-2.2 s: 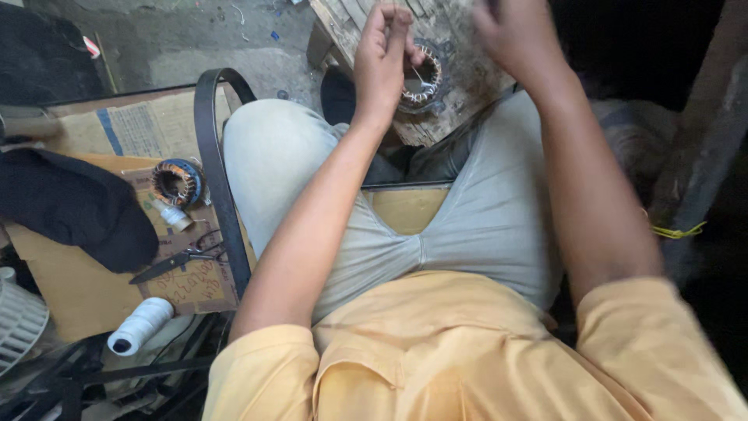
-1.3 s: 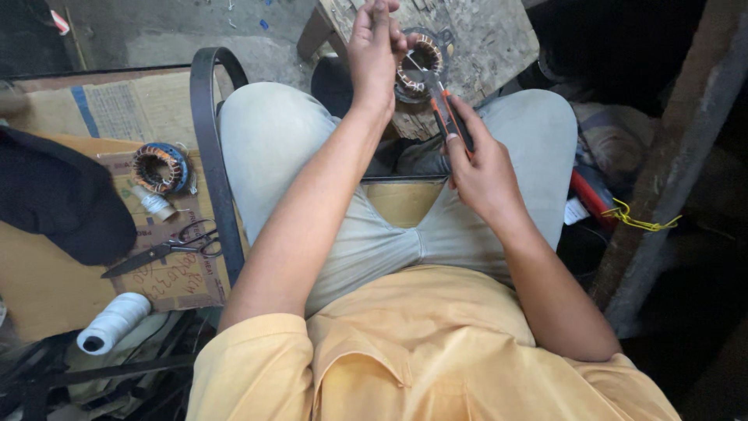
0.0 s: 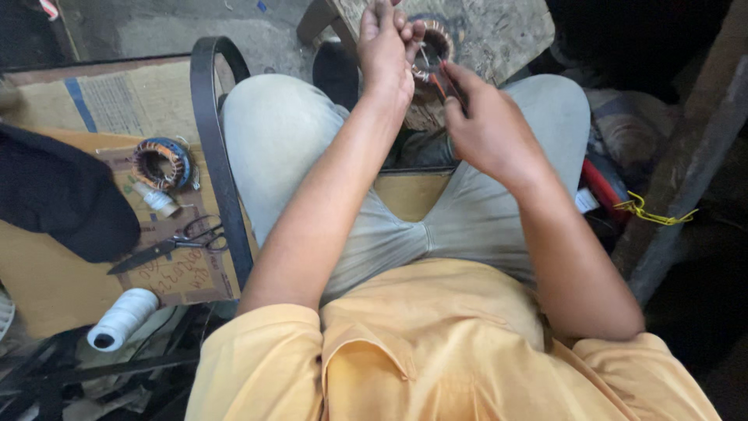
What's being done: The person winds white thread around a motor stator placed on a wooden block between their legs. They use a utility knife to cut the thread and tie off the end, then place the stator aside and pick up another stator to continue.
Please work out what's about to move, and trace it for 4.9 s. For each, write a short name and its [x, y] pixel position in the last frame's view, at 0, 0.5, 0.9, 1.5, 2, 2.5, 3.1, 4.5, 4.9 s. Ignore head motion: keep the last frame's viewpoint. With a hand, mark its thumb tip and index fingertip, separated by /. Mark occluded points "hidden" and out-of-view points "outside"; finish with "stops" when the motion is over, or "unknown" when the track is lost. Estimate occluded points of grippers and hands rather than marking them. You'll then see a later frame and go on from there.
orange and black utility knife: [448, 84] [499, 94] [498, 16] outside stops
short piece of white thread: [423, 55] [416, 37] outside outside outside outside outside outside outside
left hand: [383, 1]/[394, 3] outside outside outside outside outside outside outside outside
right hand: [450, 104]/[447, 67] [497, 112]/[510, 65] [489, 43]/[506, 15] [455, 8]/outside [466, 8]/outside [480, 8]/outside outside outside outside

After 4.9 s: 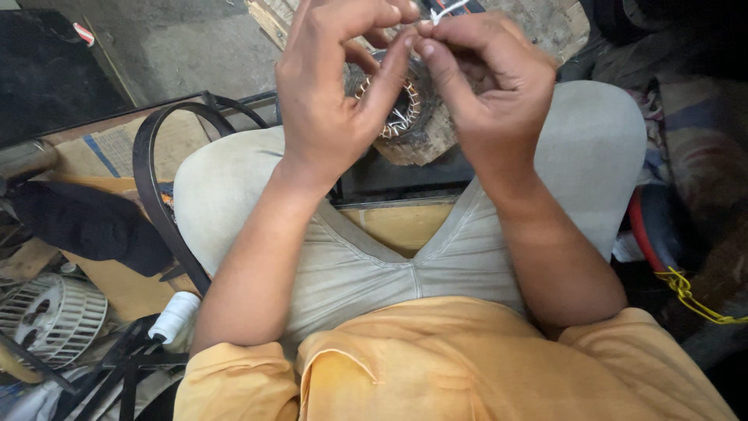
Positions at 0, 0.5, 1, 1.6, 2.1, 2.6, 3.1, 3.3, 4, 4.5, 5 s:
short piece of white thread: [442, 12] [422, 25] [427, 28] [408, 33] [416, 33] [406, 49] [407, 44] [412, 26] [410, 35] [404, 42] [414, 16]
left hand: [410, 35]/[388, 7] [411, 40]/[366, 7] [414, 46]/[381, 14] [399, 47]/[348, 8] [410, 48]/[364, 10] [398, 55]/[375, 15] [388, 40]/[362, 20] [392, 40]/[366, 8] [409, 50]/[374, 12] [398, 42]/[390, 8] outside
right hand: [426, 44]/[432, 31] [426, 45]/[423, 34] [429, 51]/[425, 36] [423, 63]/[424, 53] [417, 60]/[421, 53] [424, 70]/[421, 54] [430, 57]/[428, 55] [435, 49]/[435, 43] [425, 58]/[424, 45] [426, 56]/[425, 50] [431, 36]/[431, 33]

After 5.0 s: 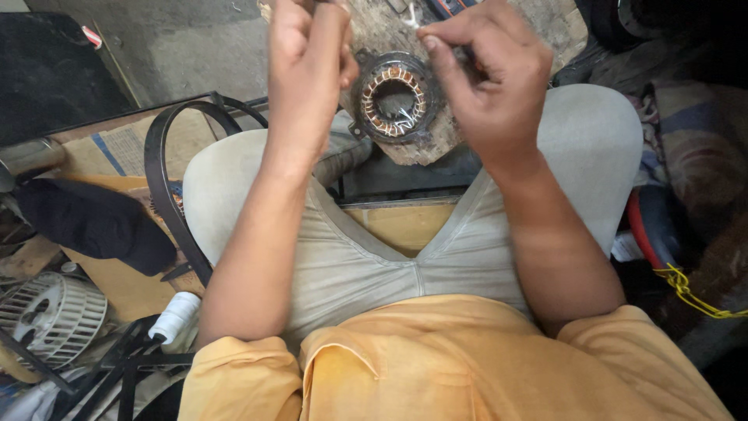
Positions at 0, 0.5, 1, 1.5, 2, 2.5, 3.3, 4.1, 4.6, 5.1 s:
short piece of white thread: [413, 19] [414, 20] [405, 15] [402, 17] [395, 27] [405, 31] [409, 39] [403, 33] [411, 27] [410, 34]
left hand: [349, 3]/outside [403, 31]/[398, 20] [372, 20]/outside [399, 34]/[375, 3] [382, 21]/outside [398, 24]/[387, 7] [399, 45]/[379, 14] [403, 49]/[371, 16] [409, 50]/[368, 15] [404, 52]/[369, 27]
right hand: [429, 38]/[429, 34] [430, 45]/[432, 35] [437, 40]/[431, 27] [431, 48]/[427, 34] [428, 39]/[431, 27] [421, 58]/[421, 57] [420, 44]/[426, 41] [422, 50]/[429, 44] [417, 50]/[425, 40] [414, 56]/[416, 45]

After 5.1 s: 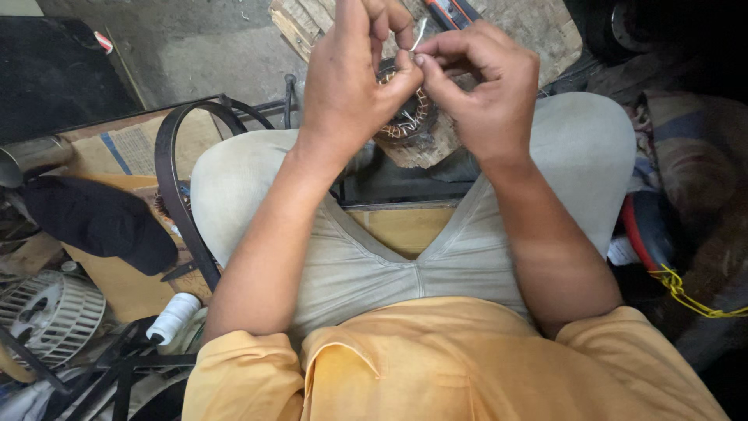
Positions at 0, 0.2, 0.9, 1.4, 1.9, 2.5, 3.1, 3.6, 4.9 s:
short piece of white thread: [418, 36] [421, 41] [442, 28] [426, 27] [420, 36] [442, 25] [428, 42] [424, 51] [429, 33]
left hand: [412, 53]/[381, 27] [414, 54]/[387, 27] [426, 53]/[387, 22] [411, 46]/[399, 9] [417, 48]/[396, 13] [415, 51]/[415, 18] [418, 51]/[411, 26] [419, 48]/[395, 27] [411, 44]/[389, 13]
right hand: [420, 58]/[424, 47] [423, 60]/[425, 47] [454, 44]/[450, 40] [435, 37]/[432, 25] [433, 40]/[435, 27] [441, 40]/[441, 30] [438, 43]/[437, 33] stops

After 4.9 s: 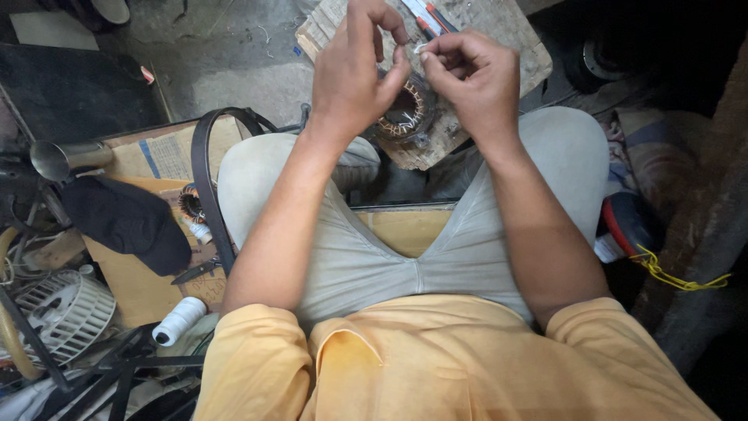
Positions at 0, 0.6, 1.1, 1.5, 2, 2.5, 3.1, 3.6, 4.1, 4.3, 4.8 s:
short piece of white thread: [418, 48] [418, 51] [414, 63] [414, 61] [417, 37] [419, 53] [427, 37] [426, 48] [425, 48] [426, 45] [427, 42]
left hand: [405, 54]/[388, 23] [413, 59]/[398, 32] [415, 62]/[398, 36] [414, 61]/[389, 32] [403, 56]/[390, 20] [411, 57]/[396, 28] [399, 25]/[384, 6] [418, 53]/[415, 35] [419, 52]/[407, 12] [422, 44]/[406, 14] [413, 43]/[406, 26]
right hand: [425, 56]/[426, 52] [424, 57]/[426, 53] [421, 62]/[422, 56] [422, 62]/[424, 57] [428, 55]/[429, 51] [426, 56]/[428, 50] [438, 48]/[436, 46] stops

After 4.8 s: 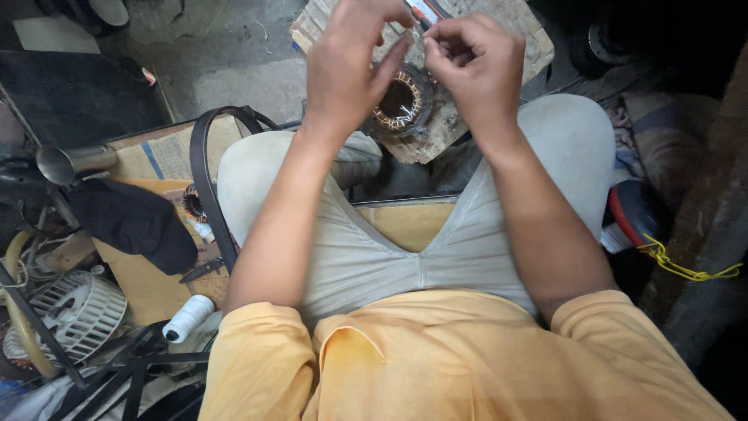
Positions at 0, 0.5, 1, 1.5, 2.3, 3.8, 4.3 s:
short piece of white thread: [421, 34] [414, 39] [411, 32] [406, 28] [405, 35] outside outside
left hand: [405, 36]/[397, 18] [405, 44]/[403, 31] [397, 33]/[390, 18] [404, 21]/[386, 6] [406, 40]/[400, 26] outside outside
right hand: [429, 42]/[433, 35] [422, 44]/[424, 35] [418, 43]/[422, 33] [419, 42]/[423, 30] [420, 42]/[423, 31] [421, 41]/[425, 32] [434, 24]/[433, 18]

